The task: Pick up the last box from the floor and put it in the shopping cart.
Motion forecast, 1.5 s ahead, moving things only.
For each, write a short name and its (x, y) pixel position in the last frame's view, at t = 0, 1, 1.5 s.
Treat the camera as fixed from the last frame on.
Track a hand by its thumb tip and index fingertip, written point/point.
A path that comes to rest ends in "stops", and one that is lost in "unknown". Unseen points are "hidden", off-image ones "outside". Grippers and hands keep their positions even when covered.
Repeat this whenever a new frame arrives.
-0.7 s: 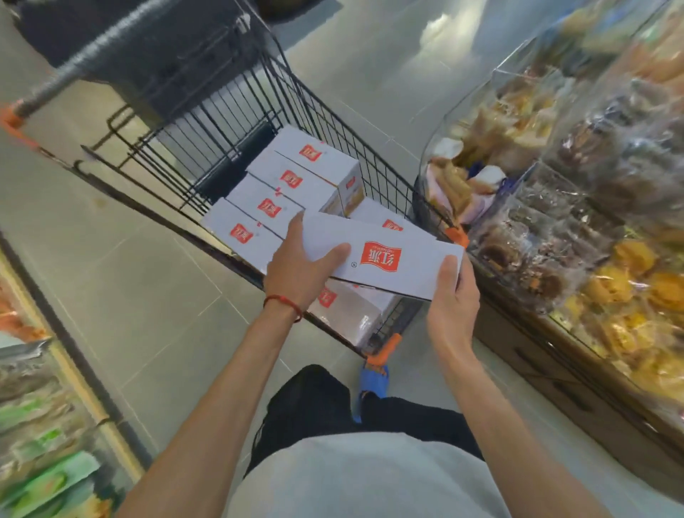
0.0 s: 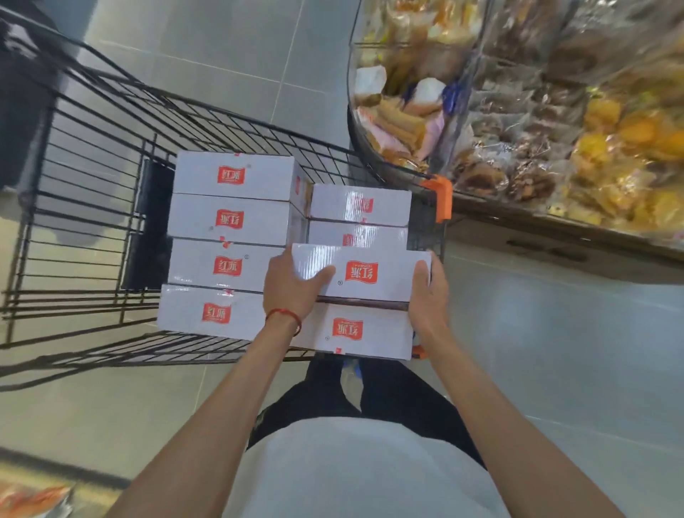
left hand: (336, 267)/(310, 255) (326, 297)/(291, 257) (326, 323)/(292, 268)
right hand: (421, 262)/(411, 258) (399, 282)/(415, 266) (369, 323)/(400, 280)

